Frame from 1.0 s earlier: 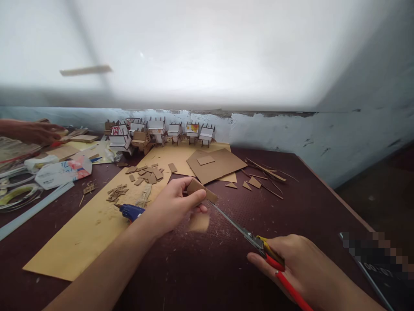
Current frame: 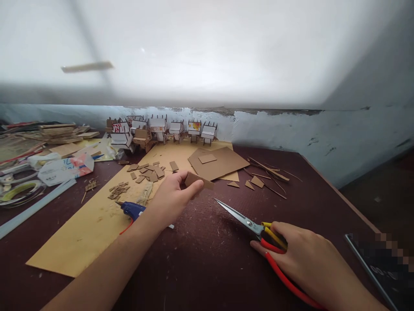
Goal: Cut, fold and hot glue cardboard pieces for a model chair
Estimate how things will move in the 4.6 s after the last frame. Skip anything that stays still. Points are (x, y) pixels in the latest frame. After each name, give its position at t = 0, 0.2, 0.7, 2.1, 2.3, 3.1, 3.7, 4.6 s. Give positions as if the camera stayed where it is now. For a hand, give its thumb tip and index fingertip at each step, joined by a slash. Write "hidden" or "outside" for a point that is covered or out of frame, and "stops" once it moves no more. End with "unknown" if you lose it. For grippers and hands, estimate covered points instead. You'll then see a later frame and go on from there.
scissors with red and yellow handles: (259, 231) (260, 229) (277, 216) (296, 218) (300, 218) (276, 223) (295, 218) (267, 220)
notched brown cardboard piece: (198, 181) (198, 181) (225, 210) (226, 209) (232, 223) (240, 253) (240, 227) (231, 227)
plain angular brown cardboard piece: hidden hidden (225, 224) (254, 226) (257, 227) (250, 254) (241, 229) (232, 229)
left hand: (205, 181)/(201, 190) (210, 183)/(206, 189) (234, 209)/(230, 203) (238, 228)/(231, 202) (241, 242)/(240, 212) (271, 299)/(258, 240) (256, 230)/(248, 239) (249, 224)/(234, 240)
right hand: (254, 239)/(275, 248) (255, 238)/(276, 246) (262, 222)/(273, 244) (272, 218)/(278, 237) (275, 217)/(281, 237) (260, 233)/(261, 244) (272, 219)/(281, 237) (275, 228)/(276, 221)

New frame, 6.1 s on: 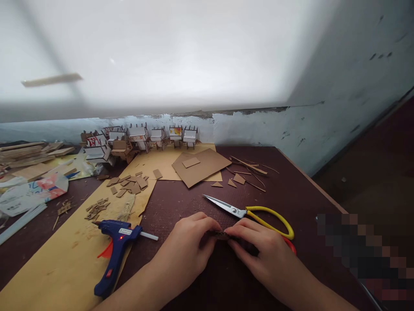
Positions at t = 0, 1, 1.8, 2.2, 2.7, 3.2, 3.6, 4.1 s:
notched brown cardboard piece: (220, 234) (220, 235) (221, 235) (221, 235) (221, 237) (223, 232) (215, 223) (202, 206)
plain angular brown cardboard piece: (220, 237) (220, 237) (221, 237) (221, 237) (221, 238) (223, 234) (214, 224) (201, 207)
left hand: (211, 236)/(223, 236) (210, 236)/(219, 237) (211, 237)/(220, 239) (211, 237)/(220, 239) (210, 238)/(216, 238) (225, 243)/(226, 224) (223, 230)/(220, 229) (211, 208)/(211, 208)
right hand: (233, 239)/(221, 237) (234, 238)/(228, 238) (235, 237)/(228, 243) (237, 239)/(230, 243) (240, 241)/(232, 247) (237, 243)/(237, 244) (243, 226)/(238, 227) (258, 227)/(250, 217)

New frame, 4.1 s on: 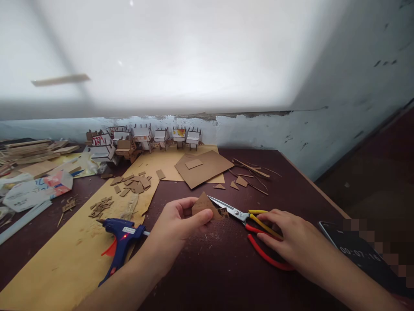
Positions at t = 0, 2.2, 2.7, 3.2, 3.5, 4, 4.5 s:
scissors with red and yellow handles: (248, 218) hidden hidden (242, 242) (243, 235) (260, 213) (246, 210)
notched brown cardboard piece: (206, 207) (198, 202) (198, 204) (197, 203) (198, 202) (208, 212) (214, 236)
plain angular brown cardboard piece: (205, 208) (196, 203) (196, 205) (196, 204) (196, 203) (207, 213) (213, 234)
left hand: (215, 210)/(215, 210) (206, 204)/(202, 200) (209, 205)/(204, 201) (208, 206)/(202, 202) (205, 203)/(201, 200) (218, 216)/(217, 215) (208, 246)/(223, 226)

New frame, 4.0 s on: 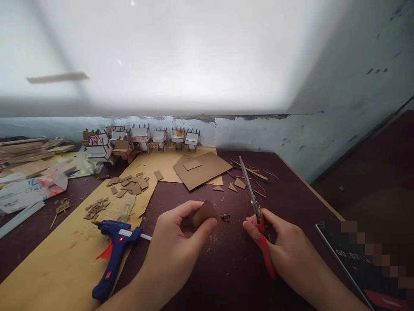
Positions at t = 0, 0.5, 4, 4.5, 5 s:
scissors with red and yellow handles: (258, 216) (244, 213) (231, 211) (229, 213) (236, 209)
notched brown cardboard piece: (206, 214) (211, 239) (194, 233) (194, 233) (198, 228)
plain angular brown cardboard piece: (205, 215) (210, 237) (193, 229) (193, 229) (197, 227)
left hand: (217, 219)/(216, 217) (206, 249)/(222, 229) unknown
right hand: (245, 221)/(254, 233) (249, 227)/(249, 218) (241, 216)/(240, 210) (233, 220)/(232, 214) (197, 239)/(192, 222)

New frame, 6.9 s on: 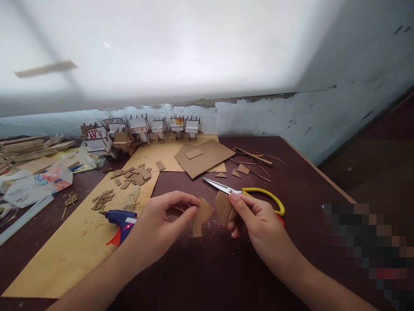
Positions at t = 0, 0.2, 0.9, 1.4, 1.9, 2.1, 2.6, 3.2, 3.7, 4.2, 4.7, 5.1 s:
notched brown cardboard piece: (201, 215) (199, 209) (192, 201) (196, 200) (202, 205) (200, 204) (199, 209) (205, 210) (204, 215) (204, 224) stops
plain angular brown cardboard piece: (224, 207) (225, 211) (221, 197) (235, 194) (215, 230) (205, 224) (208, 231) (203, 222) (205, 218) (203, 226) stops
left hand: (195, 209)/(200, 206) (189, 205)/(194, 206) (189, 196)/(191, 187) (194, 201)/(192, 202) (203, 217)/(188, 222) (204, 218)/(193, 219) (207, 221)/(216, 217) (209, 235)/(220, 228) (193, 221)/(204, 219) (194, 226)/(203, 228) stops
right hand: (227, 192)/(226, 213) (226, 193)/(225, 215) (222, 200)/(226, 202) (225, 201)/(229, 205) (226, 226)/(225, 229) (221, 231)/(213, 227) (212, 228)/(211, 200) (213, 215)/(217, 206) (219, 226)/(217, 228) (220, 230)/(214, 231) (220, 230)/(213, 232) (219, 233)/(213, 235)

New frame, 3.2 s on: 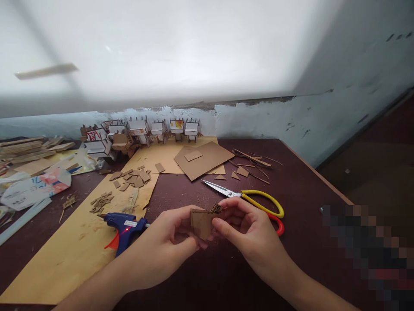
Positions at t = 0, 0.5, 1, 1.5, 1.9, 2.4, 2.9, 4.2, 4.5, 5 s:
notched brown cardboard piece: (204, 213) (203, 218) (203, 227) (202, 228) (202, 230) (203, 224) (207, 214) (202, 217) (204, 217) (204, 223)
plain angular brown cardboard piece: (202, 225) (204, 221) (203, 229) (202, 230) (201, 231) (202, 226) (206, 216) (201, 217) (202, 218) (203, 226)
left hand: (208, 238)/(220, 231) (193, 224)/(203, 222) (193, 229)/(203, 231) (193, 230)/(204, 234) (191, 232)/(206, 233) (192, 231)/(206, 228) (197, 224)/(207, 200) (193, 229)/(216, 216) (193, 229)/(212, 220) (200, 230)/(213, 231)
right hand: (213, 218)/(217, 209) (218, 229)/(217, 232) (219, 233)/(214, 234) (219, 233)/(212, 235) (219, 236)/(213, 239) (219, 235)/(214, 238) (219, 221)/(223, 227) (215, 232)/(211, 239) (215, 228)/(207, 220) (214, 236)/(207, 225)

